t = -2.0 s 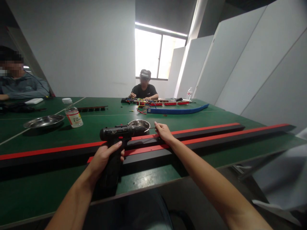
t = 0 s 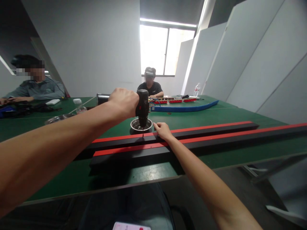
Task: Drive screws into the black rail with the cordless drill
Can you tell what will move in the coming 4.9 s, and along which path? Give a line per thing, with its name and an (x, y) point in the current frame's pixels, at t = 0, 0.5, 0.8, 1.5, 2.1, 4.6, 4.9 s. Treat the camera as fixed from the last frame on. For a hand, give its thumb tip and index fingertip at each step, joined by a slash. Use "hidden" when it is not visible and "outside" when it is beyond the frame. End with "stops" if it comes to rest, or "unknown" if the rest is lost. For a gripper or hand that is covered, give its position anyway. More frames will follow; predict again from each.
black cordless drill: (142, 105) (142, 105) (132, 109) (108, 132) (110, 132) stops
left hand: (146, 111)/(135, 104) (147, 112)/(135, 104) (131, 119)/(125, 115) (114, 137)/(115, 144) (116, 134)/(118, 141) (115, 137)/(118, 147) (116, 138)/(119, 148)
right hand: (153, 123)/(156, 131) (153, 123)/(156, 130) (164, 117)/(163, 123) (177, 125)/(177, 128) (159, 127)/(160, 130) (142, 125)/(143, 125) (146, 129)/(147, 128)

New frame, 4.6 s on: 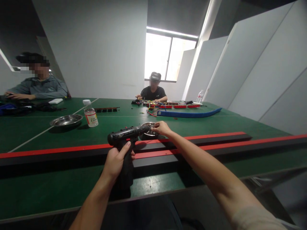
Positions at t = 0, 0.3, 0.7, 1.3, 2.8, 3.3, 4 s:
black cordless drill: (124, 137) (126, 138) (127, 139) stops
right hand: (152, 130)/(153, 129) (158, 134)/(158, 133) (166, 135)/(165, 134) (169, 133)/(169, 135) (170, 130)/(169, 137) stops

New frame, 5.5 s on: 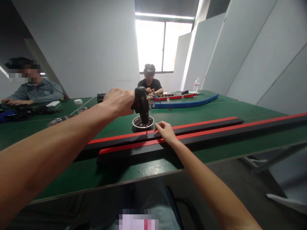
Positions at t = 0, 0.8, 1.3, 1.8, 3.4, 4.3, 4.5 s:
black cordless drill: (140, 102) (130, 112) (110, 129) (114, 130) stops
left hand: (134, 107)/(132, 98) (127, 124)/(123, 122) (118, 138)/(116, 142) (122, 136)/(123, 143) stops
right hand: (154, 123)/(156, 130) (174, 119)/(175, 122) (177, 120)/(177, 123) (176, 121)/(176, 123) (140, 129)/(140, 127) (144, 124)/(146, 125) (151, 127)/(152, 129)

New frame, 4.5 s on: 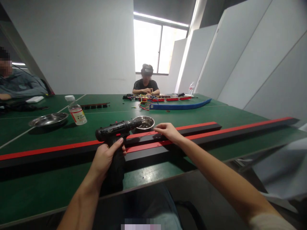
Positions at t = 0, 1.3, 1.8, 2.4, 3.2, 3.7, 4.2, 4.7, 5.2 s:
black cordless drill: (113, 133) (119, 136) (119, 136) (119, 136) (118, 129) (125, 116) (149, 102) (150, 102) (142, 108)
left hand: (124, 139)/(124, 148) (127, 146)/(125, 149) (127, 146)/(125, 148) (127, 146)/(125, 148) (129, 138)/(122, 147) (130, 126)/(118, 132) (153, 110)/(144, 101) (152, 105)/(141, 99) (143, 120)/(133, 121)
right hand: (153, 129)/(153, 131) (162, 125)/(162, 132) (161, 124)/(163, 132) (161, 125)/(162, 132) (165, 121)/(165, 128) (165, 122)/(165, 130) (164, 122)/(164, 129) (164, 122)/(163, 129) (160, 124)/(160, 129)

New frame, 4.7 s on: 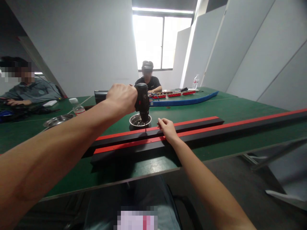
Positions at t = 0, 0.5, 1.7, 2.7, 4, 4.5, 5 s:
black cordless drill: (141, 99) (131, 106) (111, 130) (108, 128) stops
left hand: (141, 102)/(132, 97) (132, 117)/(124, 119) (118, 138)/(119, 146) (116, 133)/(118, 139) (114, 132)/(117, 141) stops
right hand: (158, 118)/(158, 125) (154, 121)/(156, 126) (169, 121)/(170, 124) (151, 125)/(151, 121) (137, 126)/(135, 123) (136, 120)/(136, 119) (140, 123)/(140, 123)

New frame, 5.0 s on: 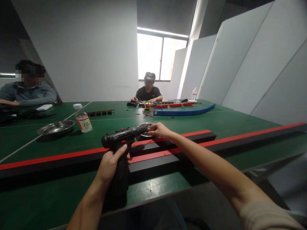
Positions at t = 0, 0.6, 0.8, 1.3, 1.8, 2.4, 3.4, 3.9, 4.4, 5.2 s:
black cordless drill: (119, 139) (123, 142) (126, 144) (125, 144) (125, 144) (126, 145) (158, 111) (167, 109) (148, 120) (115, 139)
left hand: (128, 146)/(129, 155) (131, 150)/(131, 160) (133, 153)/(131, 157) (132, 154)/(130, 155) (133, 154)/(131, 156) (133, 156)/(130, 156) (155, 122)/(150, 116) (160, 116)/(159, 109) unknown
right hand: (148, 134)/(148, 133) (169, 136)/(168, 137) (171, 134)/(170, 135) (171, 136)/(169, 136) (171, 136)/(169, 138) (171, 136)/(170, 140) (174, 130)/(174, 133) (174, 130)/(174, 133) (171, 131)/(171, 134) (146, 134)/(146, 133)

